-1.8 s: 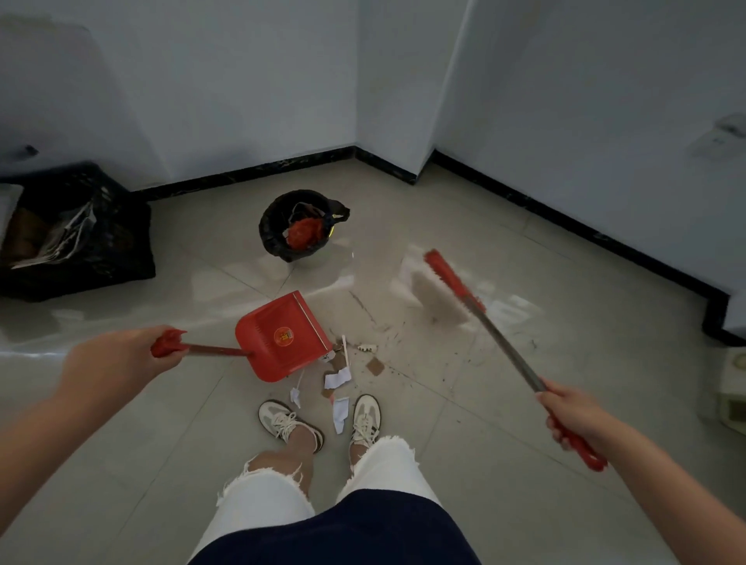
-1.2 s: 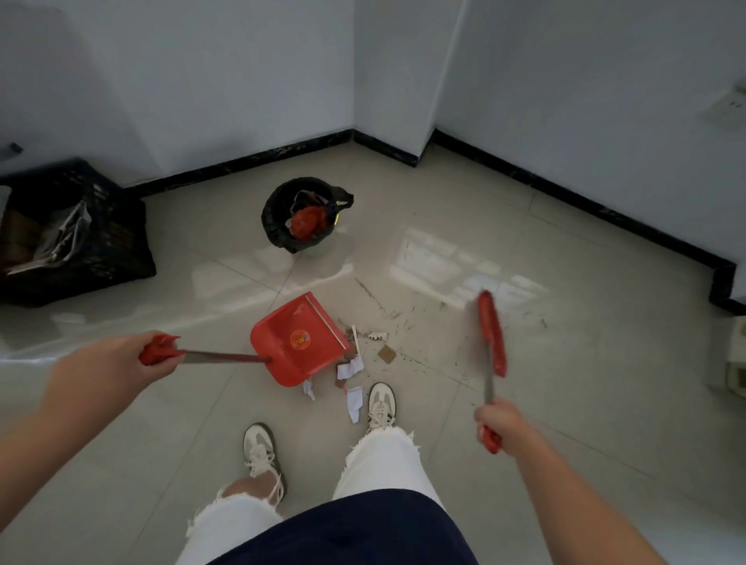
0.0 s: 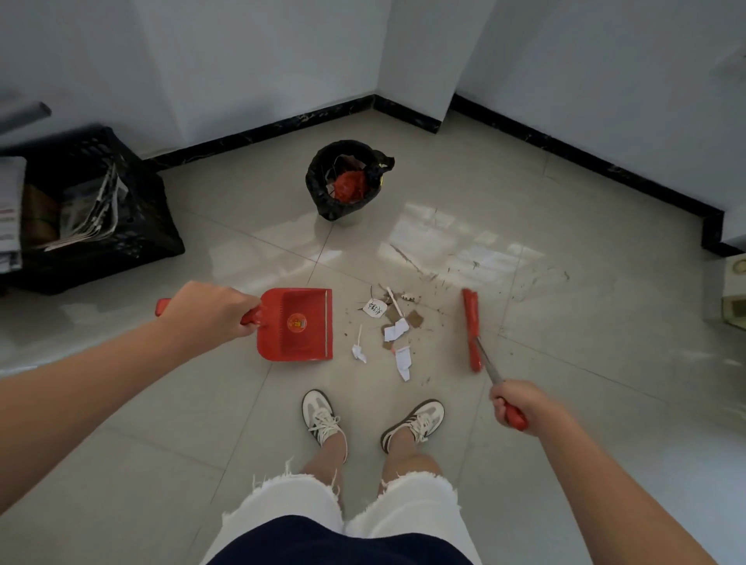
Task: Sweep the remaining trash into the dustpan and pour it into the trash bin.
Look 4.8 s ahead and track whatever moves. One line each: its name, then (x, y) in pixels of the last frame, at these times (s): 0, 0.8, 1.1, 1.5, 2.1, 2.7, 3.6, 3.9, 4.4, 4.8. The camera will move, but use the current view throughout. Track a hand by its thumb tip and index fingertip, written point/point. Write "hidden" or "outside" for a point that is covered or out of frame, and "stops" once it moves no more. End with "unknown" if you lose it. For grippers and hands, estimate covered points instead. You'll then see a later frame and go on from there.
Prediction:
red long-handled dustpan: (294, 324) (293, 327) (277, 344) (263, 374) (216, 488) (153, 533) (119, 557) (132, 564) (300, 387) (376, 309)
red broom with metal handle: (478, 345) (330, 363) (397, 374) (432, 330) (437, 363) (226, 523) (268, 476) (341, 450) (482, 323) (499, 254)
long white paper scrap: (403, 362) (332, 381) (332, 386) (332, 386) (332, 386) (298, 423) (256, 420) (265, 424) (344, 343) (372, 323)
folded white paper scrap: (396, 330) (396, 330) (396, 330) (396, 330) (396, 330) (286, 382) (233, 416) (240, 418) (313, 339) (340, 318)
white printed label: (374, 308) (324, 329) (269, 351) (258, 388) (215, 505) (149, 545) hidden hidden hidden hidden
brown cardboard scrap: (414, 318) (381, 337) (355, 352) (287, 390) (247, 496) (178, 549) outside outside (322, 407) (389, 328)
left hand: (260, 315)/(245, 314) (261, 308)/(251, 301) (196, 346)/(188, 338) (131, 431)/(116, 423) outside (109, 563)/(99, 562) outside outside (233, 406)/(219, 400) (331, 306)/(320, 301)
right hand: (497, 409)/(496, 399) (403, 448)/(383, 420) (469, 461)/(442, 423) (489, 394)/(477, 386) (489, 413)/(490, 421) outside (369, 556)/(357, 533) (441, 534)/(435, 513) (545, 386)/(543, 387) (533, 309)/(523, 303)

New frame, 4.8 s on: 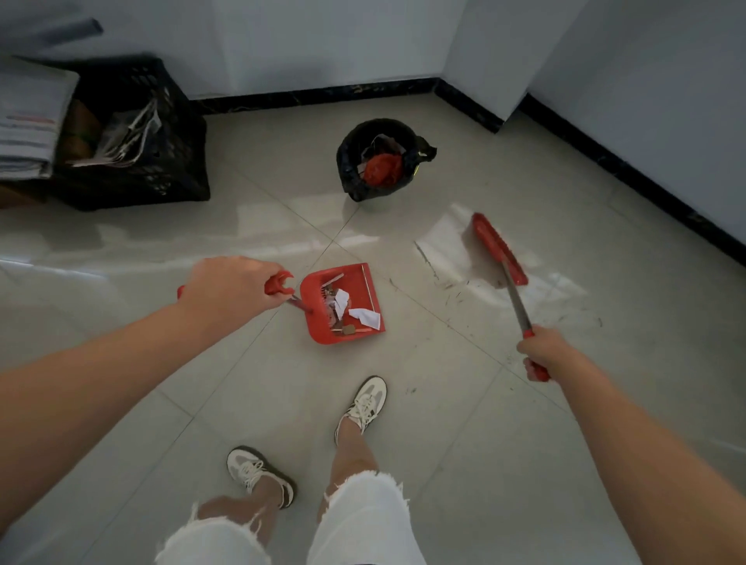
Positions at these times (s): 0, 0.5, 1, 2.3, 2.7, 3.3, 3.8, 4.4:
red long-handled dustpan: (339, 304) (337, 291) (329, 292) (373, 310) (338, 302) (275, 292) (234, 292) (267, 269)
red broom with metal handle: (509, 280) (382, 334) (452, 337) (393, 373) (481, 374) (423, 321) (271, 325) (469, 318)
long white paper scrap: (366, 317) (357, 309) (344, 317) hidden (343, 314) (292, 309) (287, 312) (334, 298)
folded white paper scrap: (340, 303) (346, 294) (336, 303) hidden (332, 306) (277, 304) (294, 299) (317, 291)
left hand: (288, 288)/(279, 279) (288, 297)/(282, 290) (276, 286)/(269, 278) (317, 290)/(309, 283) (259, 277)/(253, 265) (169, 274)/(159, 265) (146, 295)/(144, 290) (161, 229)/(148, 223)
right hand: (530, 352)/(523, 342) (422, 458)/(411, 401) (527, 521)/(522, 454) (432, 511)/(425, 477) (522, 529)/(524, 474) (429, 405)/(423, 388) (329, 444)/(326, 410) (527, 448)/(523, 420)

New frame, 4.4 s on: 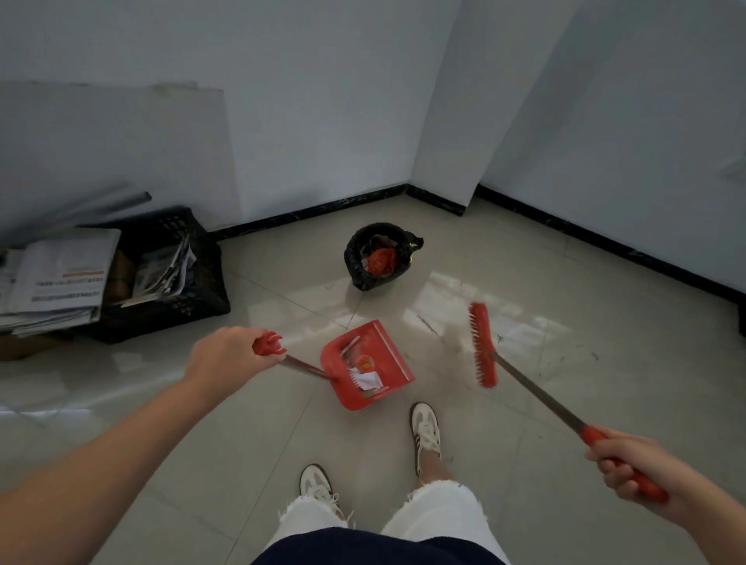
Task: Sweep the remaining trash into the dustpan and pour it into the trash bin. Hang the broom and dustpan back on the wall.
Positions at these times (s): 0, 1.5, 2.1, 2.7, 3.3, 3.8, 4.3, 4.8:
red long-handled dustpan: (362, 365) (418, 233) (436, 204) (525, 267) (473, 327) (474, 320) (490, 322) (522, 301)
red broom with metal handle: (513, 373) (519, 302) (520, 300) (547, 278) (497, 314) (503, 306) (515, 298) (551, 284)
long white paper scrap: (368, 381) (409, 256) hidden hidden hidden hidden hidden hidden
left hand: (286, 350)/(273, 347) (345, 389)/(359, 401) (341, 400)/(340, 427) (472, 296)/(454, 310) (478, 347)/(459, 347) (476, 361)/(493, 334) (486, 357)/(501, 351) (501, 315)/(489, 319)
right hand: (590, 463)/(579, 442) (609, 309)/(603, 303) (611, 302)/(611, 294) (610, 298)/(611, 292) (543, 359)/(531, 347) (551, 352)/(538, 342) (559, 361)/(557, 346) (561, 295)/(542, 273)

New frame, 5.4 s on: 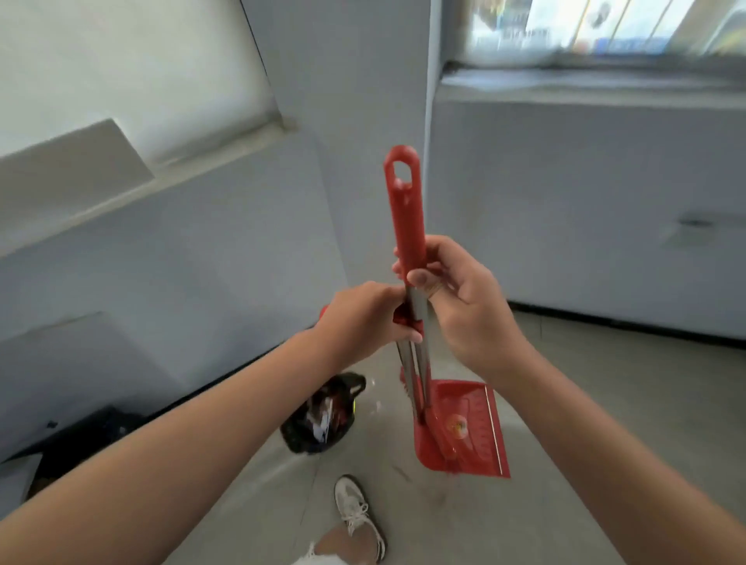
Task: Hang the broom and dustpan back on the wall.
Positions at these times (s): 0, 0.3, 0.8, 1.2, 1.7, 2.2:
red long-handled dustpan: (455, 422) (405, 278) (392, 208) (393, 202) (406, 200) (397, 206)
red broom with metal handle: (417, 320) (372, 171) (361, 109) (363, 108) (366, 110) (362, 117)
left hand: (416, 332)/(409, 311) (392, 205)/(380, 202) (363, 131)/(360, 108) (361, 127)/(358, 115) (365, 118)/(361, 107) (358, 113)/(355, 119)
right hand: (408, 268)/(395, 250) (372, 142)/(358, 124) (354, 51)/(345, 50) (355, 54)/(346, 60) (354, 58)/(344, 62) (371, 83)/(357, 75)

